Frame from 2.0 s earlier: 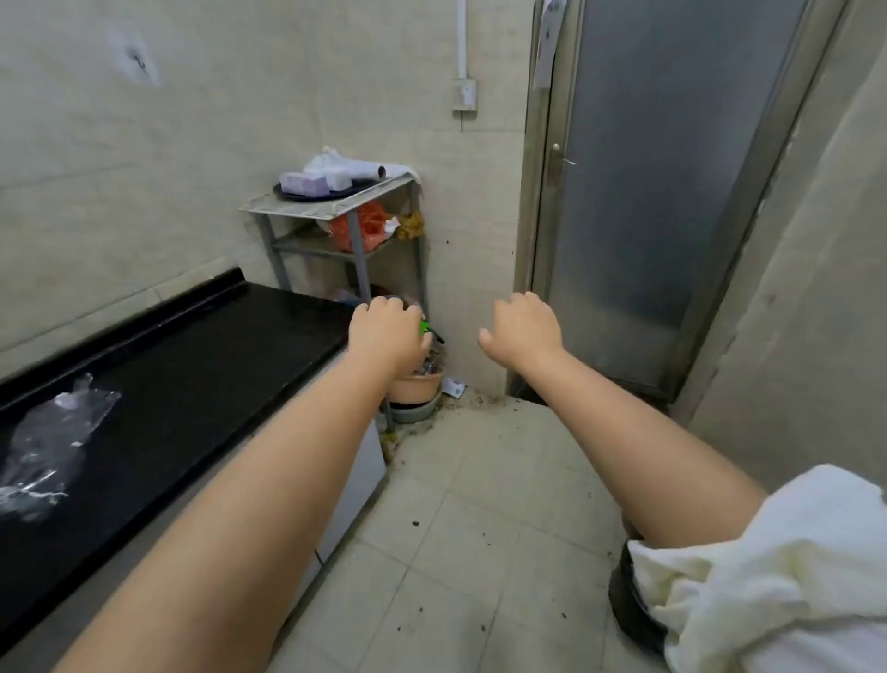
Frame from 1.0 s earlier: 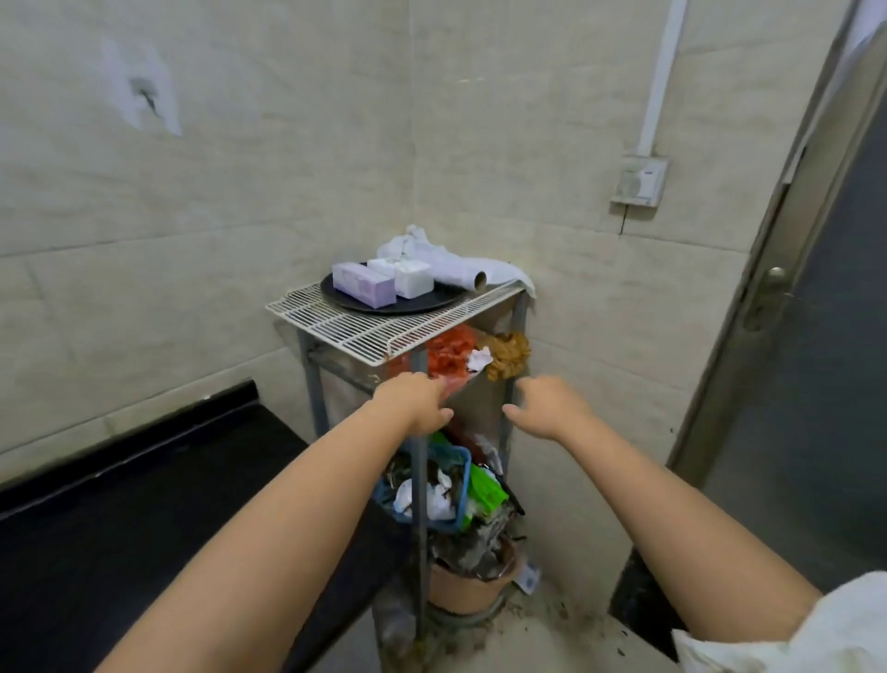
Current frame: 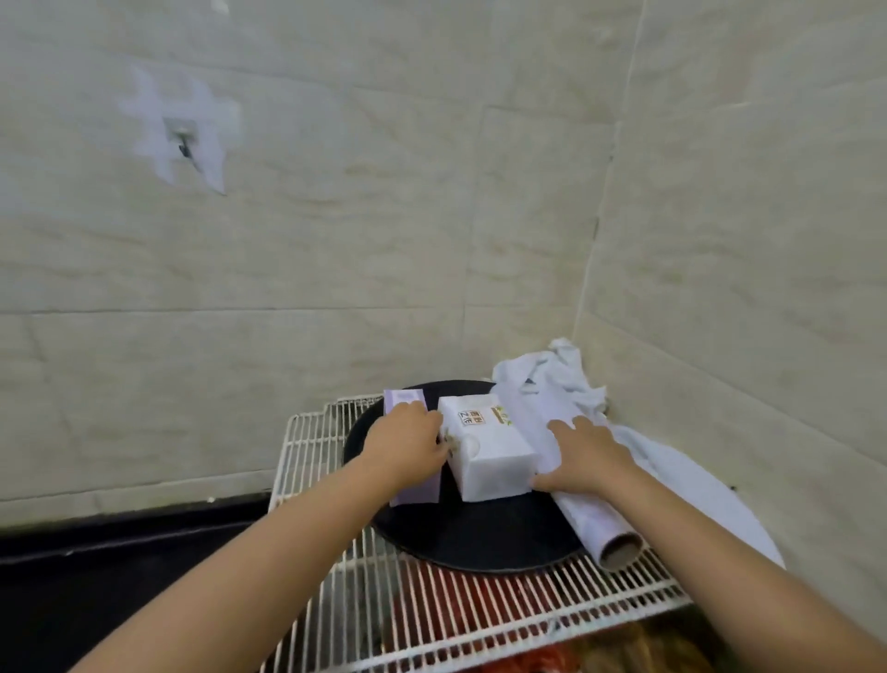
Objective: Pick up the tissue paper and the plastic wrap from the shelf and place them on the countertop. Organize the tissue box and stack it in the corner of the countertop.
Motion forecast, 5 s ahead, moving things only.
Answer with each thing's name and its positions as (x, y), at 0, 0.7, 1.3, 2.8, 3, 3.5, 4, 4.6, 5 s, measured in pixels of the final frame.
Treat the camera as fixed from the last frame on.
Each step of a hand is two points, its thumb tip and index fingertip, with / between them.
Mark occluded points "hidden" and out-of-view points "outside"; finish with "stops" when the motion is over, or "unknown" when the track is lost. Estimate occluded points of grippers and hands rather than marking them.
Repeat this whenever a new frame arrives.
full white tissue pack: (485, 444) (495, 453) (501, 444) outside outside outside outside stops
thick plastic wrap roll: (565, 472) (571, 463) (617, 446) outside outside outside outside stops
white printed paper wrapper: (561, 458) (566, 454) (612, 438) outside outside outside outside stops
left hand: (442, 434)/(428, 427) (522, 422)/(482, 409) (529, 446)/(492, 390) outside outside outside outside outside/(263, 663) (370, 577)/(360, 527)
right hand: (523, 482)/(545, 441) (559, 495)/(584, 483) (600, 474)/(628, 456) outside outside outside outside outside (427, 583)/(469, 526)

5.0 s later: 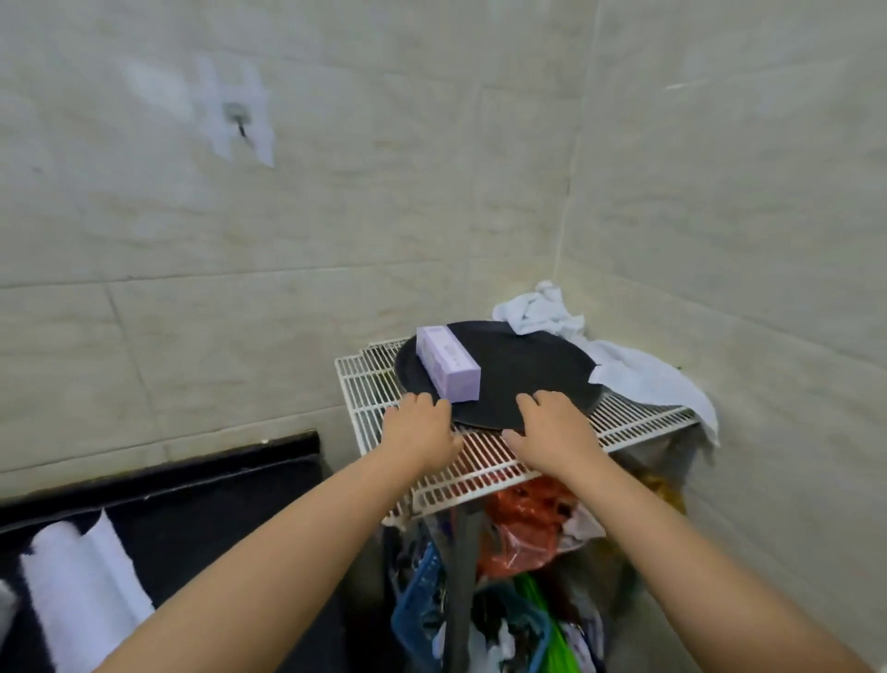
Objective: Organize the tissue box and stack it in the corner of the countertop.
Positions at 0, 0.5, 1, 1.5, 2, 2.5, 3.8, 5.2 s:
full white tissue pack: (6, 608) (6, 608) (6, 608) (6, 608) (6, 608) (6, 608) outside hidden
purple cardboard box: (448, 362) (441, 357) (358, 380) outside outside outside outside outside
left hand: (458, 433)/(438, 411) (385, 389)/(365, 375) (297, 491)/(254, 490) outside outside outside outside unknown
right hand: (498, 429)/(516, 398) (425, 376)/(443, 357) (368, 390)/(368, 363) outside outside outside outside unknown

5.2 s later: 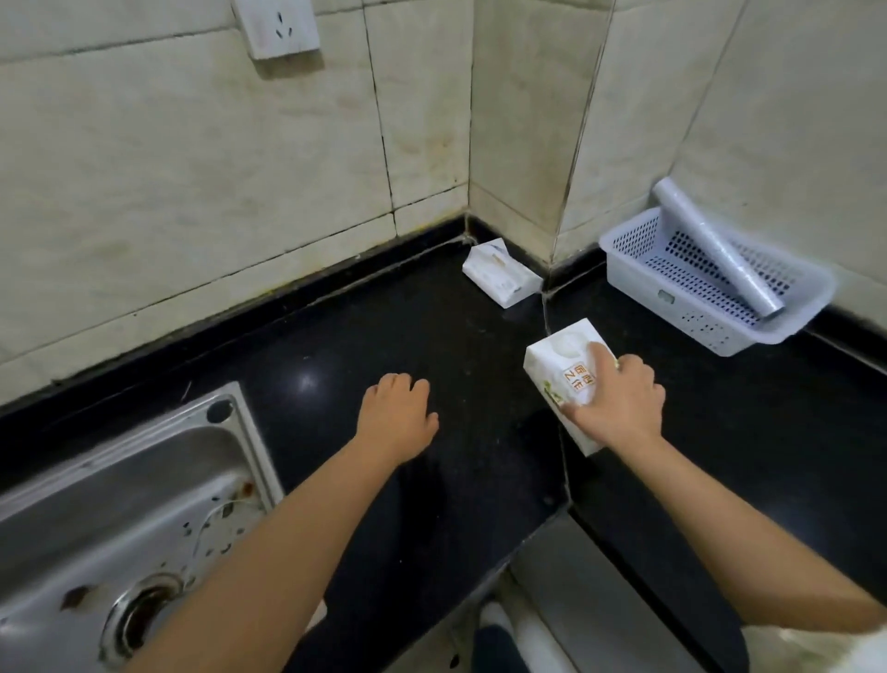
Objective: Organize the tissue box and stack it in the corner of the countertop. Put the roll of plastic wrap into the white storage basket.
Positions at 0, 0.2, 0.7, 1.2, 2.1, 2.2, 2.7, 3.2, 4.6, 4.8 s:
full white tissue pack: (572, 377) (574, 337) (577, 316) (535, 303) (495, 261) (496, 258) (511, 272) stops
flattened white tissue pack: (500, 273) (500, 273) (501, 272) (441, 278) (464, 291) (464, 289) (468, 298) stops
left hand: (436, 408)/(422, 380) (475, 352)/(461, 334) (509, 292)/(503, 292) (422, 320)/(424, 317) (463, 325)/(464, 324) (467, 325)/(465, 319) (548, 310)/(530, 293) outside outside outside
right hand: (559, 403)/(592, 350) (562, 354)/(591, 310) (565, 326)/(593, 287) (526, 305)/(548, 271) (488, 271)/(505, 248) (490, 269)/(505, 248) (603, 299)/(625, 289) outside outside outside

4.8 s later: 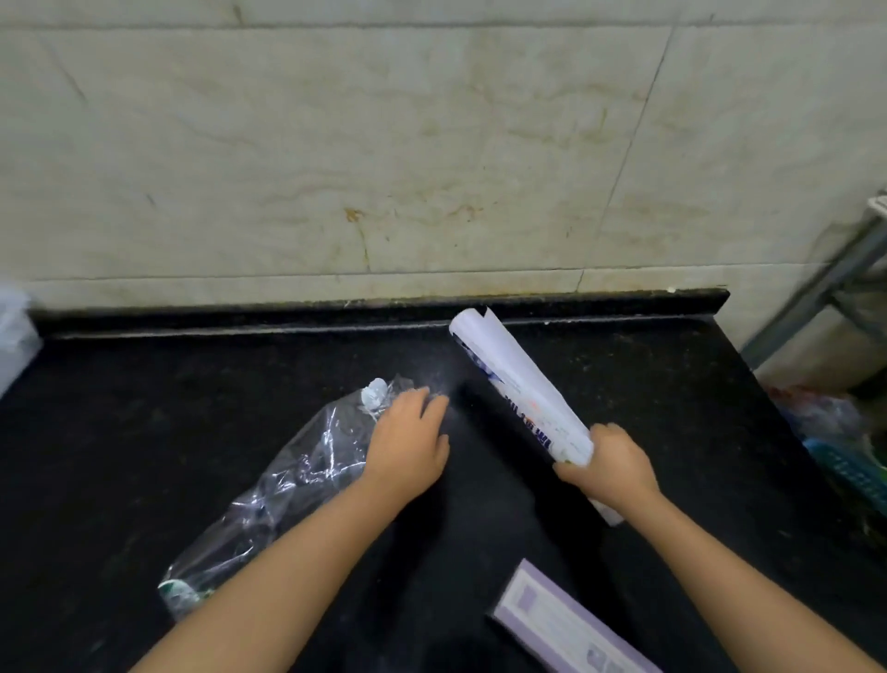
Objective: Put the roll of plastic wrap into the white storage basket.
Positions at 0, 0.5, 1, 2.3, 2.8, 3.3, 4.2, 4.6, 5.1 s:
thick plastic wrap roll: (534, 409) (48, 547) outside outside outside outside outside outside outside
white printed paper wrapper: (527, 397) (119, 518) outside (1, 581) stops
thin plastic wrap roll: (2, 275) (2, 275) (2, 275) (2, 275) (2, 275) (5, 329) outside outside outside
left hand: (442, 430)/(439, 391) (12, 629)/(0, 557) outside outside outside outside outside outside outside
right hand: (556, 466)/(585, 448) (206, 542)/(226, 486) outside outside outside outside outside outside outside

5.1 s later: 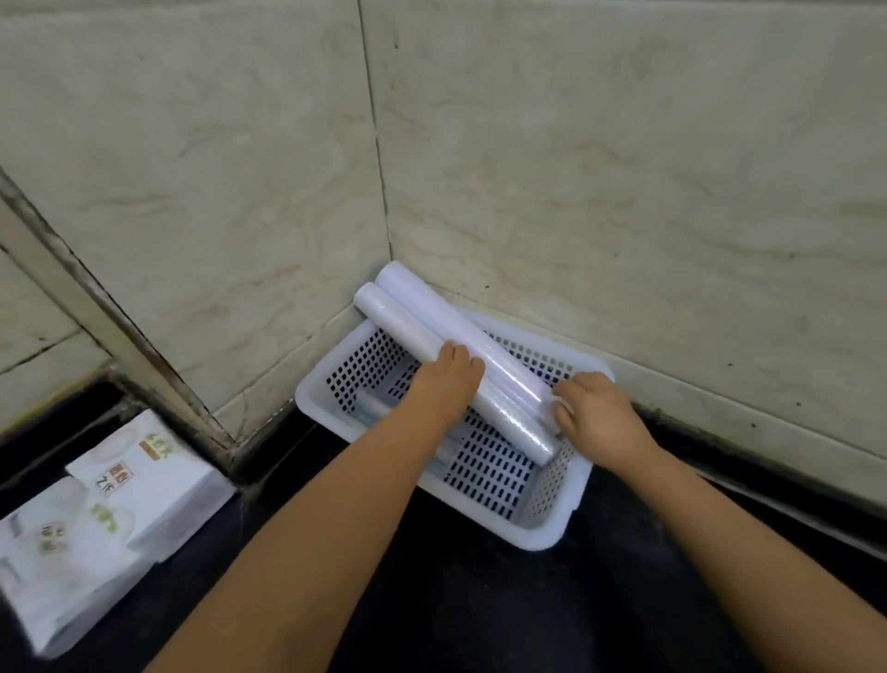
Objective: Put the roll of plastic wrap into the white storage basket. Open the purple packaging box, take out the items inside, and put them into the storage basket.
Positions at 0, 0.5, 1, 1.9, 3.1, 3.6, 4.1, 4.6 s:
thick plastic wrap roll: (474, 347) (479, 393) stops
thin plastic wrap roll: (456, 373) (453, 419) stops
left hand: (451, 390)/(470, 353) (464, 505)/(480, 460) outside unknown
right hand: (557, 399)/(557, 398) (661, 544)/(654, 488) unknown

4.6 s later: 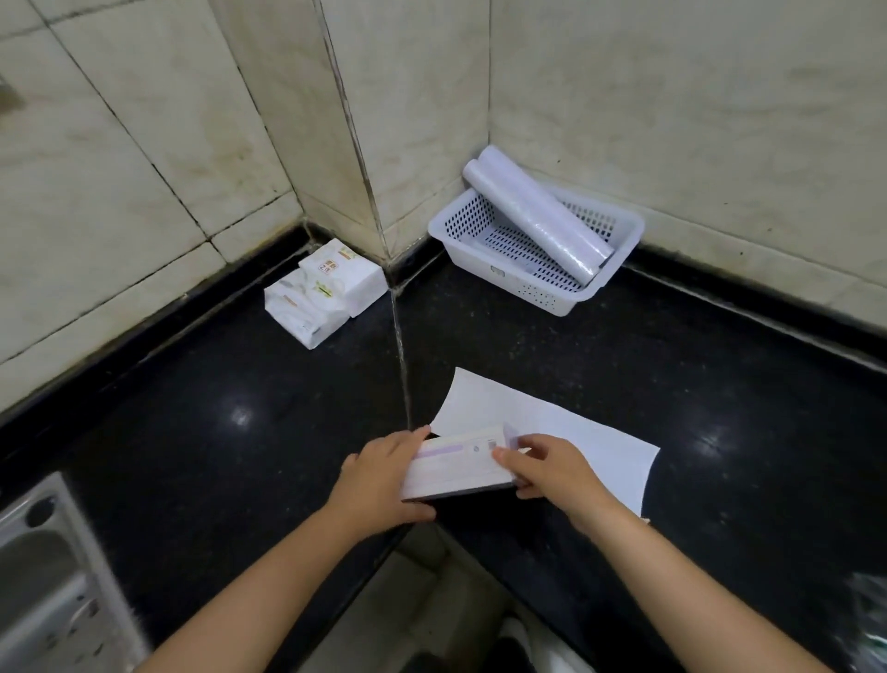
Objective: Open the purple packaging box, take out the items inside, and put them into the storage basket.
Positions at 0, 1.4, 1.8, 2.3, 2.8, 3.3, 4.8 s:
purple cardboard box: (455, 465) (363, 486) (363, 487) (364, 490) (363, 492) (380, 481) (320, 460)
bundle of clear zip bags: hidden hidden (439, 460) (427, 457) (426, 469) (436, 456) (409, 445)
left hand: (434, 509)/(423, 426) (367, 523)/(356, 474) (365, 524)/(357, 470) (358, 530)/(354, 477) (356, 532)/(356, 473) (365, 525)/(360, 470) (409, 411)/(417, 353)
right hand: (489, 445)/(497, 439) (445, 469)/(431, 434) (430, 486)/(424, 481) (422, 453)/(414, 424) (400, 484)/(422, 450) (416, 465)/(431, 434) (464, 434)/(452, 432)

